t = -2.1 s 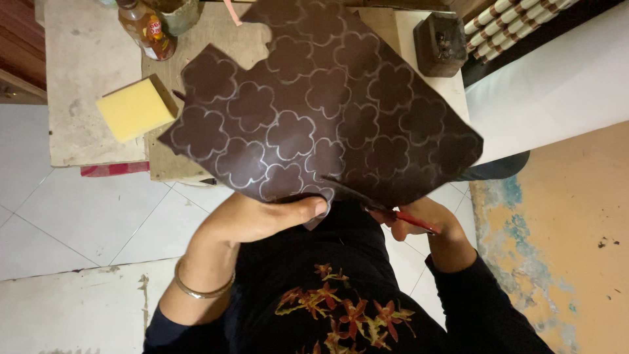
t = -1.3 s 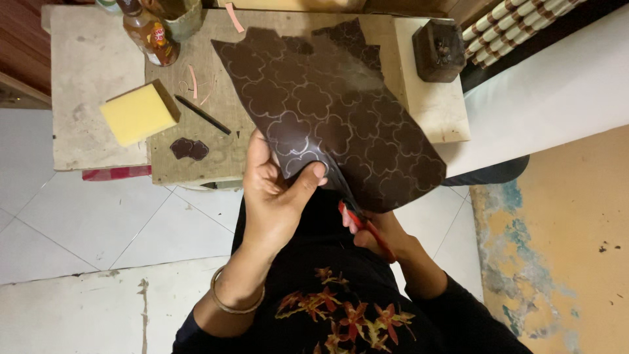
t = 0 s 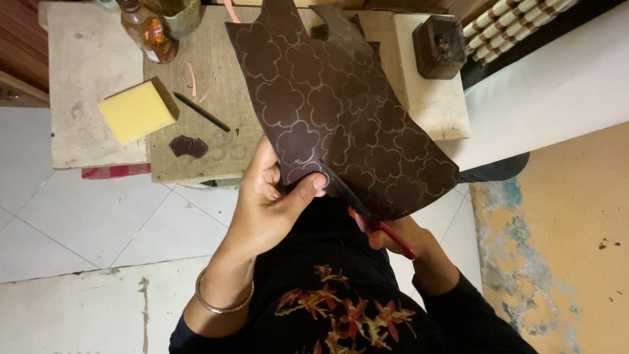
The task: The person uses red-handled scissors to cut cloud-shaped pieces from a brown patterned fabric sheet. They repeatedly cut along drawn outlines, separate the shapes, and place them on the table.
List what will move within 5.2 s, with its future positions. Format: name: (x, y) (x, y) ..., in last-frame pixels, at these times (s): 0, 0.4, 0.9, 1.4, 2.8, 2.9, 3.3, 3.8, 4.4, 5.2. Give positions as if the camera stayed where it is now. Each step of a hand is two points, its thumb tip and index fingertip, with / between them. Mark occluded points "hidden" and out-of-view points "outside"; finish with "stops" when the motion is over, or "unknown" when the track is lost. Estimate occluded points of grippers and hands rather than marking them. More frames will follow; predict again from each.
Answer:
red-handled scissors: (366, 212) (367, 212) (360, 211) (362, 208) (380, 204) (372, 203) (374, 205) (372, 206) (401, 184) (369, 188)
brown patterned fabric sheet: (339, 118) (342, 118) (339, 115) (340, 112) (318, 156) (322, 156) (327, 158) (325, 158) (313, 197) (310, 217)
left hand: (320, 177)/(308, 129) (321, 178)/(312, 130) (328, 180)/(319, 141) (328, 181)/(321, 140) (295, 138)/(297, 135) (304, 143)/(306, 141) (305, 143)/(311, 145) (320, 156)/(317, 132) (312, 161)/(319, 145) (330, 189)/(331, 167)
right hand: (382, 245)/(363, 227) (378, 244)/(363, 222) (377, 244)/(355, 222) (378, 239)/(359, 220) (427, 239)/(370, 228) (412, 236)/(362, 223) (405, 235)/(372, 232) (402, 219)/(369, 235) (392, 217)/(379, 205) (345, 196)/(354, 173)

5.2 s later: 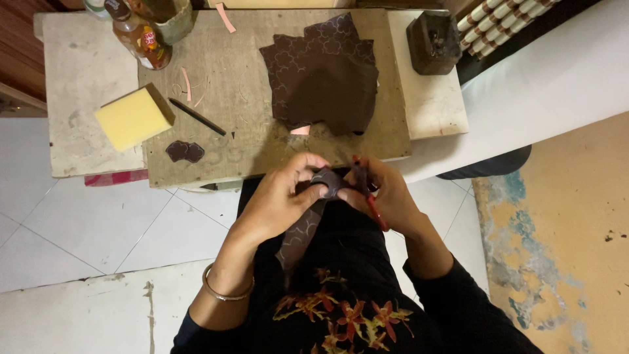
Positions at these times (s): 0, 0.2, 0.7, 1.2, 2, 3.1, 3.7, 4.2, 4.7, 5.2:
red-handled scissors: (366, 187) (372, 161) (381, 176) (411, 146) (353, 220) (355, 220) (356, 218) (356, 214) (373, 213) (384, 212)
brown patterned fabric sheet: (307, 218) (337, 178) (334, 212) (325, 189) (312, 144) (320, 137) (315, 139) (306, 139) (316, 145) (325, 161)
left hand: (326, 189)/(326, 167) (312, 172)/(305, 153) (334, 206)/(329, 162) (300, 172)/(302, 169) (292, 172)/(290, 175) (313, 195)/(305, 169) (310, 193)/(304, 171) (304, 179)/(293, 175) (306, 182)/(306, 152) (314, 197)/(320, 166)
right hand: (342, 196)/(350, 172) (349, 178)/(363, 167) (350, 202)/(363, 185) (376, 158)/(388, 136) (356, 240)/(357, 243) (355, 247)/(362, 239) (350, 245)/(366, 236) (345, 239)/(361, 231) (367, 242)/(378, 225) (390, 247)/(388, 224)

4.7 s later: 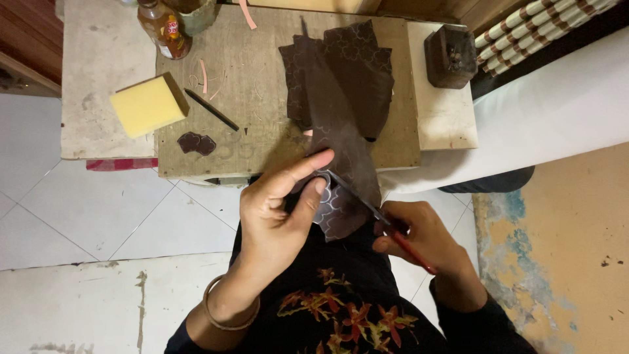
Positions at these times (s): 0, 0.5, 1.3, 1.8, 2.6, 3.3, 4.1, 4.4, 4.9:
red-handled scissors: (381, 220) (393, 220) (384, 225) (368, 213) (356, 201) (363, 196) (365, 188) (362, 186) (357, 180)
brown patterned fabric sheet: (336, 148) (345, 164) (349, 169) (359, 152) (370, 146) (374, 155) (358, 162) (353, 165) (347, 160)
left hand: (323, 183)/(327, 154) (331, 199)/(340, 169) (332, 202)/(351, 170) (328, 191)/(344, 155) (325, 181)/(341, 146) (321, 188)/(344, 157) (315, 186)/(340, 156) (314, 186)/(339, 157) (308, 178)/(331, 151)
right hand: (373, 248)/(384, 233) (398, 256)/(395, 232) (401, 255)/(383, 242) (376, 236)/(371, 234) (356, 219)/(362, 222) (371, 217)/(373, 220) (372, 201)/(380, 211) (367, 200)/(380, 208) (363, 185)/(378, 198)

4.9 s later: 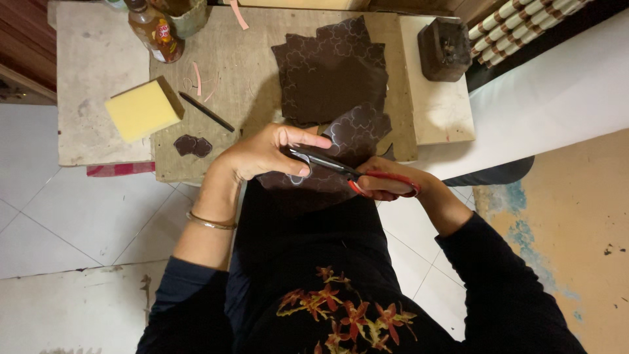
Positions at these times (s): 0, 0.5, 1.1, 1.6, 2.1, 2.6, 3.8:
red-handled scissors: (354, 177) (351, 175) (347, 176) (342, 164) (362, 159) (367, 168) (340, 199)
brown patterned fabric sheet: (342, 157) (348, 147) (348, 146) (340, 129) (275, 89) stops
cloud-shaped fabric cutout: hidden hidden hidden hidden (260, 125) (325, 172) (308, 163)
left hand: (305, 176)/(327, 148) (306, 169)/(327, 140) (311, 173)/(333, 142) (304, 150)/(316, 117) (270, 125)/(251, 111) (315, 165)/(307, 152) (310, 170)/(301, 167)
right hand: (359, 182)/(375, 194) (369, 182)/(365, 199) (363, 175)/(358, 200) (358, 170)/(353, 190) (365, 159)/(359, 179) (339, 186)/(341, 167) (334, 226)/(328, 208)

